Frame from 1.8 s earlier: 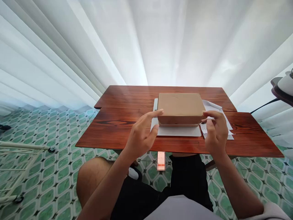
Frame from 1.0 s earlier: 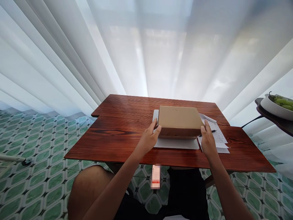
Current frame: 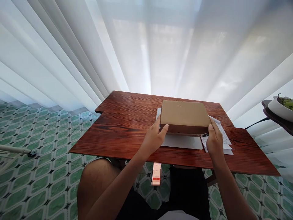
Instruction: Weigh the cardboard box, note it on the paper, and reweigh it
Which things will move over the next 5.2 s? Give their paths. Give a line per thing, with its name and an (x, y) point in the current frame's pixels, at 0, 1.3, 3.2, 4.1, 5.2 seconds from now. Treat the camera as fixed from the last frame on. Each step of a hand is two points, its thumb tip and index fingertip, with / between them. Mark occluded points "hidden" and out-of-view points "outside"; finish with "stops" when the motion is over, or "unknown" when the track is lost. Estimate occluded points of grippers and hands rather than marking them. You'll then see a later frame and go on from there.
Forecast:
brown cardboard box: (185, 117) (148, 109) (133, 115) (130, 118) (122, 118)
left hand: (167, 124)/(164, 113) (117, 108)/(123, 105) (103, 114)/(111, 112) (108, 117)/(105, 121) (109, 110)/(110, 101)
right hand: (211, 124)/(208, 116) (173, 114)/(174, 105) (152, 125)/(155, 117) (145, 126)/(149, 117) (158, 132)/(156, 126)

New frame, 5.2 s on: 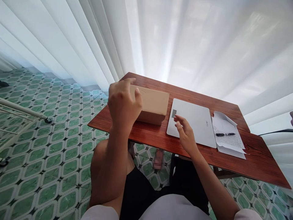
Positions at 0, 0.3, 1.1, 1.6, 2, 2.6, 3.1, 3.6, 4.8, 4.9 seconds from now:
black pen: (225, 134) (225, 134) (225, 134) (225, 134) (222, 134) (238, 137) (245, 144) (246, 146) (243, 144) (242, 146)
left hand: (135, 89)/(136, 81) (174, 106)/(175, 102) (207, 161)/(206, 161) (221, 157)/(228, 151) (218, 156)/(225, 149) (224, 162)/(224, 151) (224, 162)/(224, 152) (223, 161)/(221, 154) (220, 160)/(219, 155) (221, 161)/(220, 153)
right hand: (178, 122)/(174, 117) (197, 138)/(189, 140) (224, 152)/(213, 153) (233, 135)/(229, 129) (226, 135)/(223, 132) (234, 134)/(235, 134) (234, 134)/(231, 136) (225, 135)/(228, 142) (222, 137)/(226, 144) (220, 138)/(226, 144)

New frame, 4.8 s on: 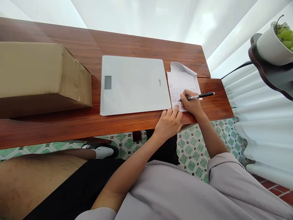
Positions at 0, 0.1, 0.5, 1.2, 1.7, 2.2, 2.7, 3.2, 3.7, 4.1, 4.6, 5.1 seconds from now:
black pen: (197, 97) (197, 98) (197, 96) (196, 96) (196, 97) (196, 97) (195, 97) (197, 96) (196, 96) (197, 96) (204, 99) (186, 89)
right hand: (179, 94)/(183, 101) (177, 96)/(183, 101) (178, 94)/(184, 100) (178, 93)/(184, 100) (179, 93)/(184, 101) (178, 93)/(183, 101) (177, 94)/(184, 102) (179, 93)/(184, 100) (179, 93)/(184, 101) (179, 93)/(184, 101) (193, 85)/(193, 90) (191, 91)/(193, 84)

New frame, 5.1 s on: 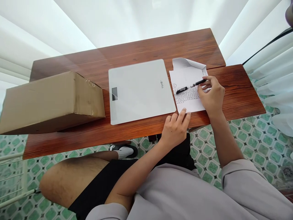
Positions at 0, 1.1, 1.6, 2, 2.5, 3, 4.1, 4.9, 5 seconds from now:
brown cardboard box: (53, 103) (53, 103) (53, 103) (53, 103) (63, 104) (63, 104) (89, 74) (144, 75) (143, 75)
black pen: (191, 86) (201, 80) stops
left hand: (183, 124)/(189, 113) outside outside outside (4, 120)/(26, 114) (5, 120)/(27, 115) outside/(18, 86) (84, 104)/(96, 82) (83, 103)/(95, 81)
right hand: (200, 87)/(202, 78) (201, 83)/(204, 75) (172, 75)/(175, 61) (69, 102)/(92, 78) (57, 114)/(77, 89) (63, 121)/(77, 88) (111, 96)/(125, 59) (163, 88)/(173, 63) (162, 88)/(172, 63)

